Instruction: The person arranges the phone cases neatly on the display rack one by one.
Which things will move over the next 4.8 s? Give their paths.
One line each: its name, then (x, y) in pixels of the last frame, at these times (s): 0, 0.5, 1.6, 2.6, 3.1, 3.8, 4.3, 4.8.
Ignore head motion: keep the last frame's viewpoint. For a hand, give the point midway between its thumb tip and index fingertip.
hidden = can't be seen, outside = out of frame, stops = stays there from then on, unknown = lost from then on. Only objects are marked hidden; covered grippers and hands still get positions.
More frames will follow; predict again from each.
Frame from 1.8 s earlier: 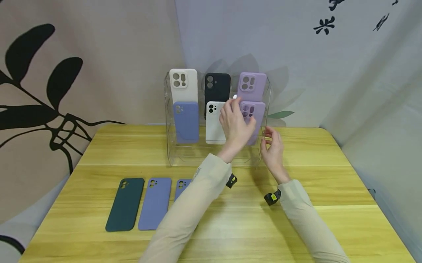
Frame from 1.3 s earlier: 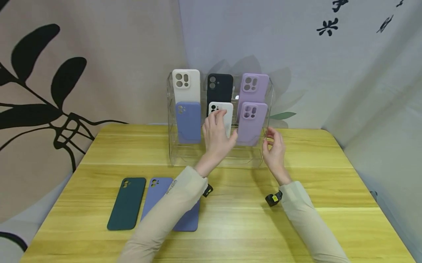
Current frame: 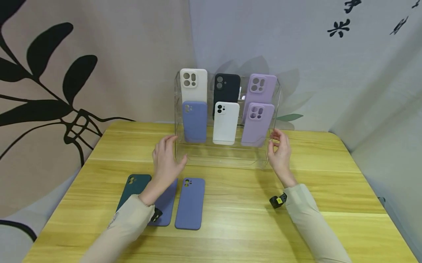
dark green phone case: (133, 194) (133, 194) (134, 199) (138, 191) (144, 179) (159, 170) (177, 158) (186, 143)
left hand: (179, 146) (150, 156) (139, 172) (141, 170) (149, 161) (163, 154) (179, 143) (186, 128)

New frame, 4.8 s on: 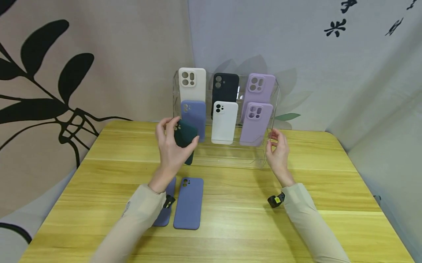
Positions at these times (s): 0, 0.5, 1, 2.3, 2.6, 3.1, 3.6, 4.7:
dark green phone case: (186, 142) (191, 136) (191, 138) (194, 143) (193, 143) stops
left hand: (185, 128) (189, 123) (189, 124) (192, 131) (191, 132) (187, 132) (178, 138) (169, 167)

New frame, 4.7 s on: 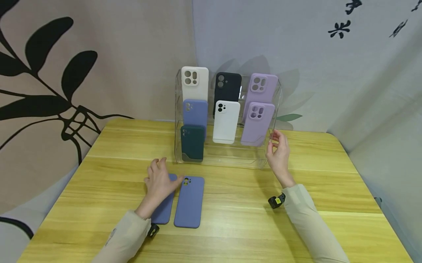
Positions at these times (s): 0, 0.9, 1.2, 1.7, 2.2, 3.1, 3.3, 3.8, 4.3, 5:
periwinkle blue phone case: (162, 201) (162, 199) (163, 198) (166, 192) (177, 181) (211, 153) (218, 146) (225, 136) (227, 136) (226, 141)
left hand: (171, 166) (168, 178) (168, 177) (172, 171) (182, 161) (214, 137) (220, 132) (228, 122) (230, 122) (228, 129)

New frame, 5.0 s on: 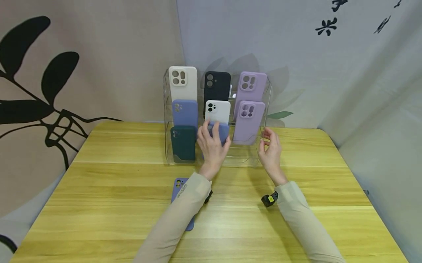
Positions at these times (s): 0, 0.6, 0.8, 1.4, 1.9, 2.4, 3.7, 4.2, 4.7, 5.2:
periwinkle blue phone case: (178, 190) (178, 190) (178, 190) (178, 190) (178, 190) (178, 190) (178, 190) (184, 205) (184, 204) (187, 200)
left hand: (219, 129) (217, 133) (216, 133) (217, 141) (207, 155) (198, 167) (188, 183) (188, 184) (189, 184) (190, 180)

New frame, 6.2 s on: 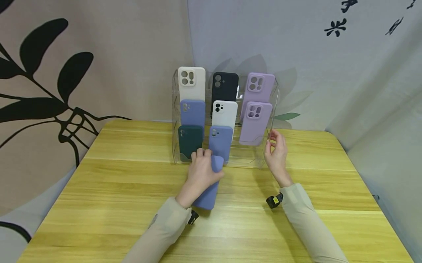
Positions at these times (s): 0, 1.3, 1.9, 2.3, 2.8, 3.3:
periwinkle blue phone case: (209, 183) (248, 148) (255, 138) (256, 140) (253, 146) hidden
left hand: (213, 162) (250, 131) (256, 123) (258, 127) (255, 134) unknown

